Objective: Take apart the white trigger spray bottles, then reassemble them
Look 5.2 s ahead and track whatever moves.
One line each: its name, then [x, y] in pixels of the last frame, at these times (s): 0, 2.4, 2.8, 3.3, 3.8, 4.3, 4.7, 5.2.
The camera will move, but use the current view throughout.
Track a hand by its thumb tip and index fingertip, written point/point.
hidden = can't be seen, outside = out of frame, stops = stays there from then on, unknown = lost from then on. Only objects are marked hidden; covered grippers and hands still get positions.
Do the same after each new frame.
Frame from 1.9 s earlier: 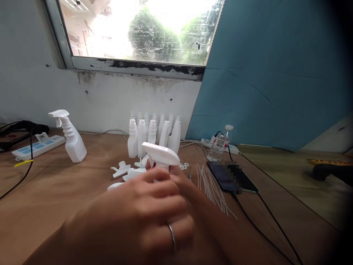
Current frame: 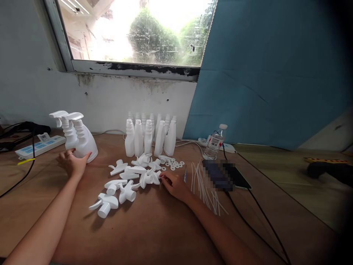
white trigger spray bottle: [84, 141] [66, 138] stops
white trigger sprayer head: [151, 178] [151, 178] [151, 178] [176, 192] [163, 194] [165, 198] [166, 191] [164, 190]
small white ring washer: hidden hidden hidden hidden hidden [177, 172] [167, 177] [166, 184]
left hand: [92, 151]/[79, 152] [163, 164]/[164, 159] [167, 160]/[167, 158] [176, 193]/[185, 186] [167, 196]/[174, 190] [169, 197]/[174, 188] [168, 195]/[167, 194] [166, 194]/[165, 185]
right hand: [163, 179]/[160, 178] [168, 186]/[166, 176] [176, 174]/[174, 168] [175, 173]/[173, 174] [177, 173]/[173, 172] [180, 171]/[175, 166] [173, 178]/[168, 178] [173, 188]/[169, 188]

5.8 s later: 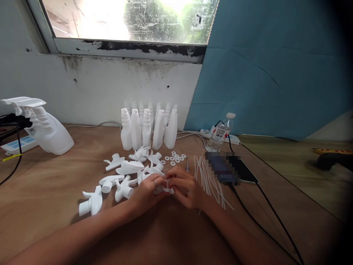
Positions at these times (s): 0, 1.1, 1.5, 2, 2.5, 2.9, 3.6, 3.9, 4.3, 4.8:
thin white dip tube: hidden hidden hidden hidden [203, 179] [206, 154] [206, 148] [199, 152] [199, 153] [192, 154]
left hand: [166, 192]/[166, 189] [165, 189]/[163, 180] [164, 188]/[163, 181] [167, 194]/[166, 181] [168, 195]/[171, 184] stops
right hand: [174, 188]/[170, 190] [171, 183]/[166, 184] [172, 186]/[162, 186] [193, 164]/[197, 171] [199, 174]/[201, 176] [204, 156]/[205, 156] [180, 170]/[180, 172] [172, 180]/[173, 183] [171, 180]/[174, 185] [170, 182]/[174, 187]

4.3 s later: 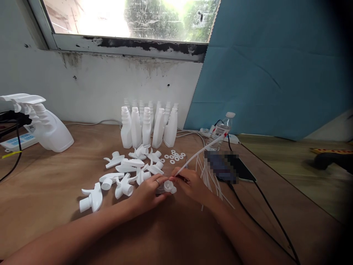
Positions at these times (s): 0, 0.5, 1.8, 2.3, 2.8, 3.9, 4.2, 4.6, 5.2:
white trigger sprayer head: [168, 187] [167, 188] [167, 187] [168, 189] [163, 186] hidden outside [352, 55] [189, 116]
white plastic bottle body: [126, 128] [126, 128] [126, 128] [126, 128] [126, 128] [117, 115] [124, 116] [133, 122] [169, 168]
thin white dip tube: [199, 152] [192, 152] [190, 170] [195, 177] [165, 147] [215, 99] [217, 96] [204, 104] hidden
left hand: [167, 194]/[174, 181] [167, 194]/[173, 182] [167, 194]/[173, 180] [168, 194]/[174, 180] [168, 180]/[159, 168] [110, 127]/[111, 118] [111, 126]/[116, 115] [123, 131]/[128, 119] [155, 176]/[161, 164]
right hand: [171, 178]/[173, 182] [170, 179]/[173, 185] [170, 178]/[173, 183] [169, 178]/[172, 182] [176, 184]/[161, 180] unknown

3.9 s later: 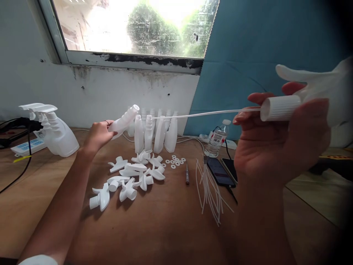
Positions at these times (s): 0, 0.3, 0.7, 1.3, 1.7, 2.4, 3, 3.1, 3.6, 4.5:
white trigger sprayer head: [314, 92] [317, 91] [293, 89] [187, 126] [182, 145] [174, 148] stops
white plastic bottle body: [122, 122] [129, 124] [138, 129] [170, 169] [174, 181] [165, 184] stops
thin white dip tube: [207, 113] [209, 110] [199, 117] hidden hidden hidden hidden hidden hidden hidden
left hand: [116, 133]/[117, 125] [118, 132]/[122, 122] [129, 137]/[133, 126] [158, 178]/[163, 167] [164, 188]/[169, 172] [171, 146]/[177, 140] [170, 147]/[177, 142] [170, 147]/[177, 142] [170, 147]/[173, 144] [171, 149]/[176, 141]
right hand: [324, 98]/[292, 92] [331, 98]/[300, 88] [272, 102]/[256, 95] [192, 132]/[181, 142] [183, 152]/[178, 153] [175, 159]/[172, 152] [175, 159]/[167, 156] [172, 160]/[167, 157] [173, 159]/[168, 160] [171, 158]/[168, 165]

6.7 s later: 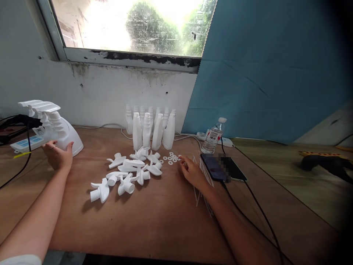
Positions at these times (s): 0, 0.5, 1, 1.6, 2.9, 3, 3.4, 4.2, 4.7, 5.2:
white trigger sprayer head: [154, 169] [154, 169] [159, 175] [163, 193] [163, 180] stops
thin white dip tube: hidden hidden hidden hidden hidden hidden hidden hidden [197, 179] [197, 152]
small white ring washer: hidden hidden hidden [182, 173] [164, 175] [164, 175] [162, 175] hidden hidden hidden
left hand: [75, 142]/[59, 147] [140, 158]/[141, 155] [158, 182]/[161, 175] [166, 204]/[166, 186] [160, 183]/[166, 179] [160, 182]/[166, 179] [159, 182]/[163, 174] stops
right hand: [182, 164]/[178, 158] [178, 167]/[173, 162] [176, 170]/[173, 168] [184, 174]/[182, 174] [170, 182]/[165, 180] [168, 181]/[164, 180] [167, 181]/[162, 175] [193, 166]/[192, 168] [192, 170]/[197, 174] [193, 158]/[197, 156]

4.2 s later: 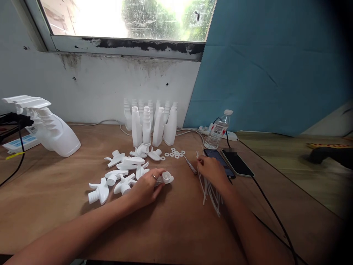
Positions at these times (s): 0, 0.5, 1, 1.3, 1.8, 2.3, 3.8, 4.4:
white trigger sprayer head: [165, 178] [166, 178] [166, 178] [166, 178] [166, 178] [166, 178] [166, 177] [182, 174]
thin white dip tube: hidden [201, 176] [202, 148] [186, 151] [197, 149] [201, 152] [167, 144] [191, 133]
left hand: [162, 184]/[166, 172] [163, 184]/[167, 172] [162, 184]/[167, 173] [162, 184]/[166, 169] [162, 184]/[168, 169] [163, 184]/[169, 169] [165, 180]/[163, 166] [138, 119]/[134, 113]
right hand: [197, 162]/[196, 164] [196, 166]/[201, 170] [198, 155]/[202, 152] [184, 164]/[183, 162] [182, 162]/[180, 162] [172, 171]/[170, 172] [176, 171]/[172, 159] [182, 174]/[177, 163]

